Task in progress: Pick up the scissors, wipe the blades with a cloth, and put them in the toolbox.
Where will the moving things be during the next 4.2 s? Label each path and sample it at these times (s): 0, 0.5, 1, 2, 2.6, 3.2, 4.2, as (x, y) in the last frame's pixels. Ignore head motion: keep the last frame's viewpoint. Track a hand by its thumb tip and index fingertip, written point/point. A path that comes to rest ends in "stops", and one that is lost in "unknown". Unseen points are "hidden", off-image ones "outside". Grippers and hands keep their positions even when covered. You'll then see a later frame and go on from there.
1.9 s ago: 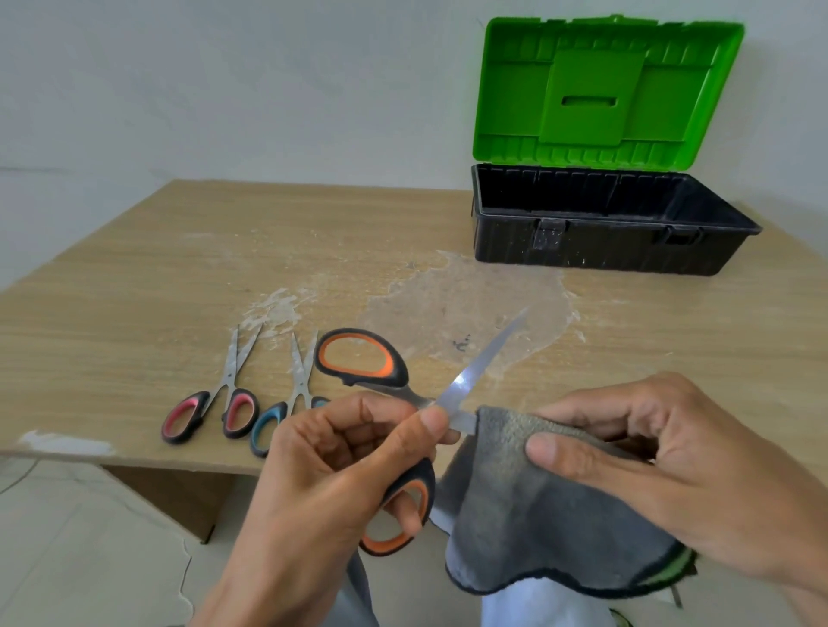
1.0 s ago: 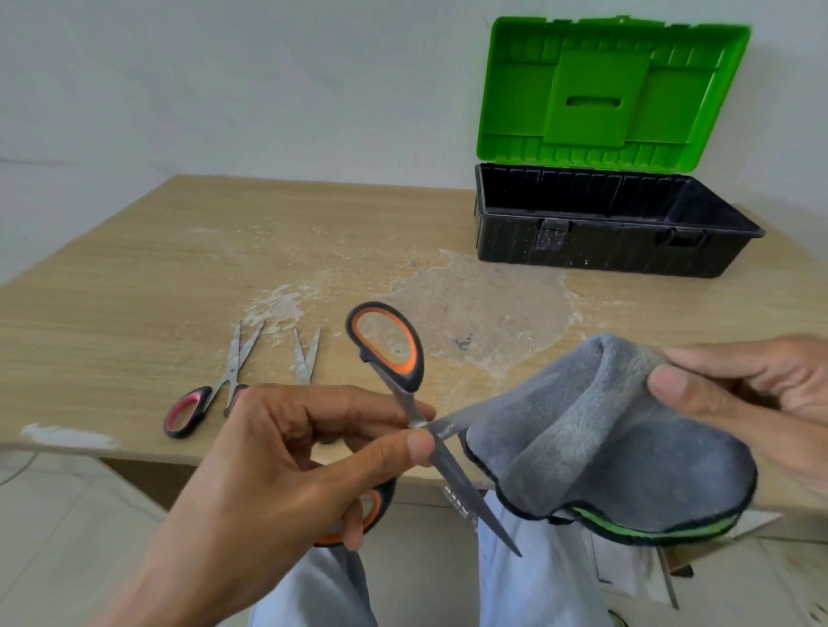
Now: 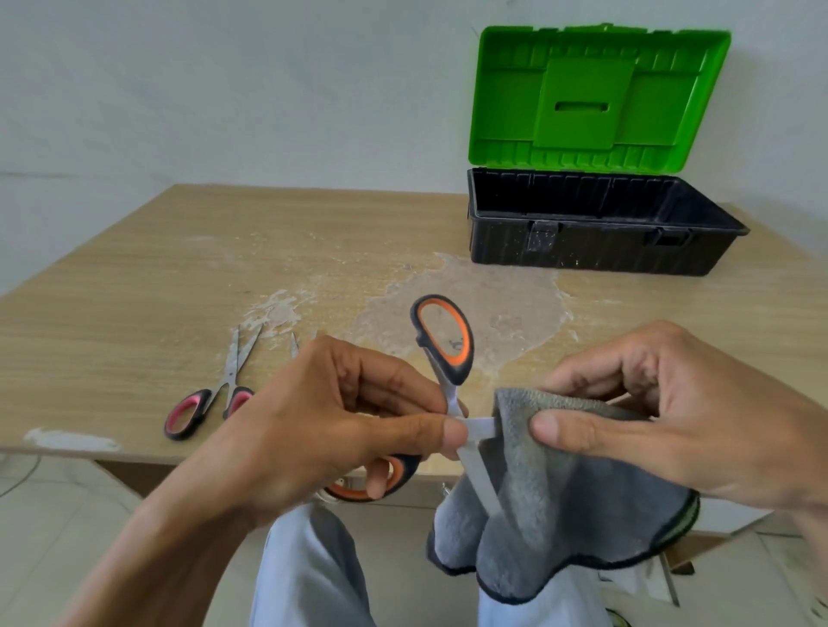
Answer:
orange-handled scissors: (461, 428) (453, 414) (456, 422) (464, 433) (465, 435) (426, 406) (456, 415)
gray and green cloth: (559, 491) (538, 472) (547, 477) (531, 487) (532, 495) (620, 438) (533, 466)
left hand: (468, 448)/(461, 438) (464, 433)/(457, 427) (457, 447)/(456, 432) (466, 460)/(464, 441) (464, 457)/(463, 437) (431, 441)/(416, 420) (458, 433)/(454, 413)
right hand: (530, 419)/(502, 422) (497, 410)/(481, 416) (493, 390)/(486, 411) (498, 415)/(481, 442) (513, 433)/(487, 444) (625, 357)/(595, 337) (519, 405)/(475, 397)

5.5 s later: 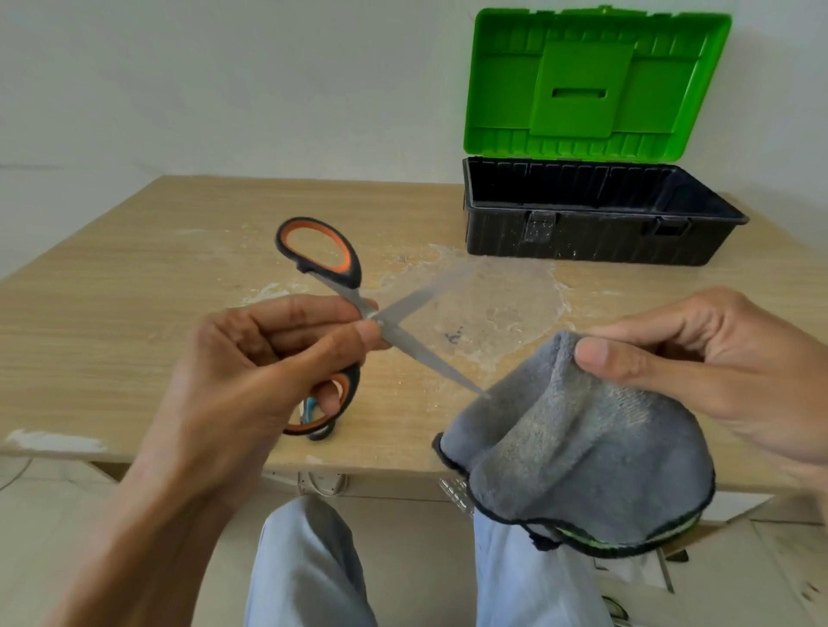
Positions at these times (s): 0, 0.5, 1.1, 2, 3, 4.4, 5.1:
orange-handled scissors: (378, 321) (413, 314) (436, 321) (431, 310) (434, 335) (395, 353) (466, 405)
gray and green cloth: (585, 446) (574, 422) (506, 446) (519, 425) (480, 400) (587, 411) (566, 445)
left hand: (378, 344)/(385, 335) (412, 329)/(409, 317) (440, 347)/(439, 331) (432, 335)/(436, 325) (438, 354)/(441, 337) (390, 371)/(400, 368) (466, 425)/(473, 400)
right hand: (569, 355)/(543, 353) (560, 326)/(522, 309) (466, 348)/(448, 351) (513, 347)/(485, 343) (502, 341)/(474, 314) (584, 349)/(565, 346) (534, 386)/(520, 412)

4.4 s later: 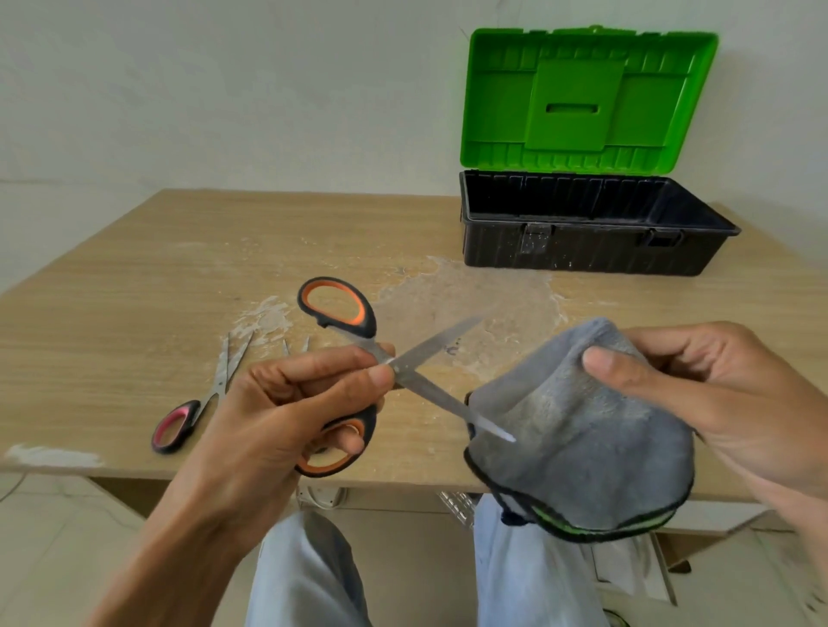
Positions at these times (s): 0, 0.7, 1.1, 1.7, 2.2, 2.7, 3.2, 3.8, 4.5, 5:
orange-handled scissors: (393, 370) (464, 422) (446, 416) (439, 378) (421, 344) (440, 295) (477, 260) (558, 210) (585, 206) (612, 182)
gray and green cloth: (582, 433) (550, 467) (552, 472) (578, 428) (588, 412) (564, 411) stops
left hand: (388, 388)/(399, 385) (465, 443)/(471, 417) (441, 434)/(453, 414) (425, 393)/(435, 379) (411, 353)/(417, 348) (440, 299)/(429, 279) (488, 258)/(418, 237) (524, 261)/(536, 273) (561, 244)/(565, 259) (531, 190)/(515, 183)
right hand: (580, 365)/(562, 361) (531, 402)/(518, 429) (521, 395)/(531, 431) (555, 354)/(533, 374) (562, 318)/(538, 329) (540, 307)/(530, 294) (537, 298)/(501, 319) (594, 243)/(560, 266) (611, 235)/(599, 225) (634, 190)/(632, 195)

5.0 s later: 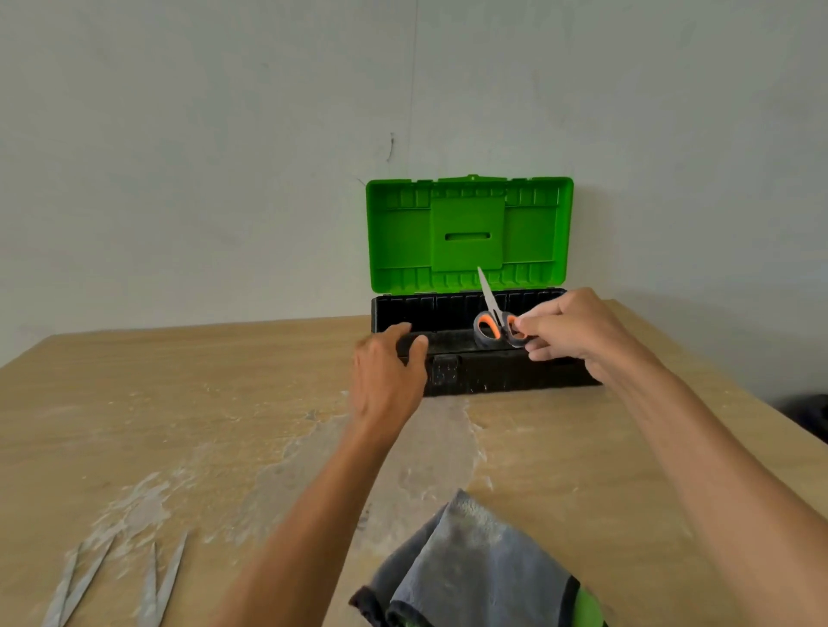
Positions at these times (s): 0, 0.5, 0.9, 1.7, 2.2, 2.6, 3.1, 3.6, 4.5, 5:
orange-handled scissors: (498, 317) (453, 346) hidden hidden hidden hidden hidden hidden hidden hidden
blue-handled scissors: (151, 613) (151, 613) (151, 613) (151, 613) (151, 613) (207, 573) (244, 490) (325, 503) (271, 503) (298, 497)
gray and green cloth: (476, 575) (476, 575) (476, 575) (476, 575) (476, 575) (476, 575) (476, 575) (476, 575) (476, 622) (478, 616)
left hand: (422, 335)/(409, 323) (413, 343)/(400, 330) (412, 343)/(401, 334) (282, 423)/(270, 380) outside outside outside/(118, 592) (265, 566)/(290, 561) (217, 566)/(242, 564) (250, 557)/(271, 560)
right hand: (518, 324)/(518, 327) (473, 344)/(484, 341) (469, 352)/(482, 349) (356, 381)/(362, 386) outside outside (244, 604)/(237, 595) (338, 621)/(334, 615) (453, 542)/(441, 555) (420, 604)/(444, 542)

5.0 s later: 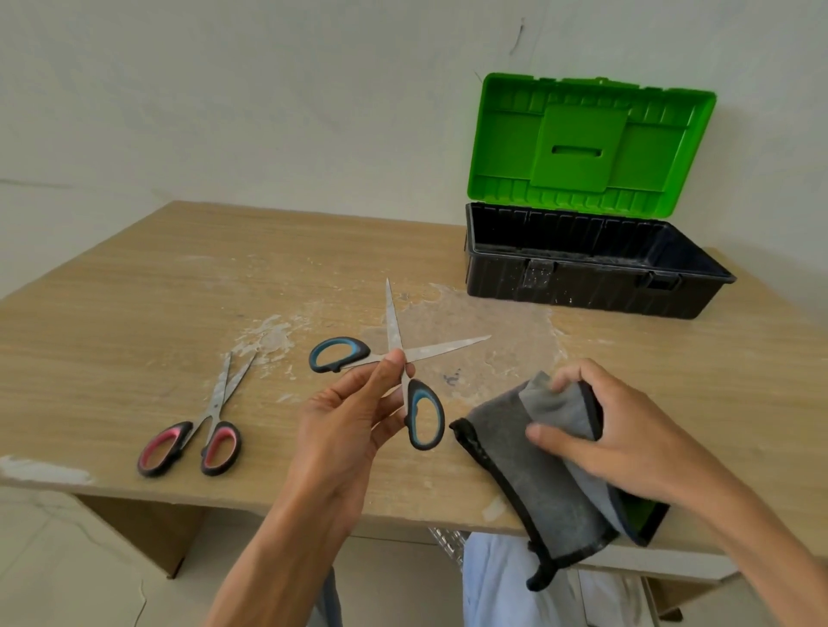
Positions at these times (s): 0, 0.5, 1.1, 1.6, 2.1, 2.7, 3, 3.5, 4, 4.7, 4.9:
blue-handled scissors: (399, 356) (401, 347) (429, 339) (434, 379) (454, 399) (425, 394) (425, 382) (441, 384) (453, 392) (447, 393) (456, 396)
gray and green cloth: (554, 468) (567, 452) (558, 456) (491, 483) (490, 520) (512, 495) (495, 489) (499, 475) (524, 488) (523, 492) (545, 508)
left hand: (402, 357)/(417, 364) (401, 351)/(419, 359) (430, 343)/(437, 353) (439, 392)/(446, 402) (463, 415)/(472, 429) (433, 391)/(444, 415) (438, 382)/(449, 409) (458, 388)/(464, 412) (466, 389)/(475, 413) (463, 391)/(466, 434) (466, 396)/(475, 431)
right hand: (521, 434)/(539, 400) (589, 357)/(575, 370) (544, 382)/(479, 357) (491, 414)/(457, 423) (489, 433)/(461, 455) (499, 418)/(489, 449) (481, 409)/(474, 445) (474, 395)/(449, 410) (499, 403)/(476, 430) (517, 409)/(455, 375) (507, 431)/(485, 445)

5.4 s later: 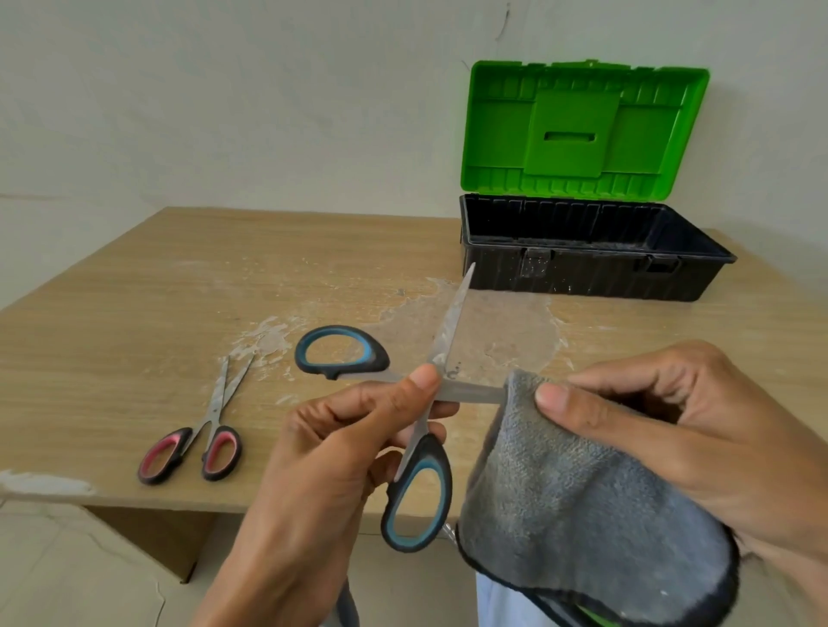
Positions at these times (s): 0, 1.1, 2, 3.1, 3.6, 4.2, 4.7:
blue-handled scissors: (430, 385) (451, 381) (445, 368) (477, 361) (429, 343) (466, 358) (494, 372)
gray and green cloth: (589, 511) (571, 500) (551, 480) (576, 462) (599, 479) (577, 475) (588, 470)
left hand: (440, 384)/(442, 423) (468, 392)/(477, 400) (466, 375)/(466, 394) (496, 363)/(498, 377) (438, 339)/(454, 358) (487, 358)/(489, 381) (510, 375)/(514, 398)
right hand: (547, 396)/(518, 418) (534, 394)/(497, 423) (509, 387)/(519, 454) (523, 358)/(485, 370) (589, 386)/(559, 443) (542, 365)/(525, 425) (534, 360)/(502, 384)

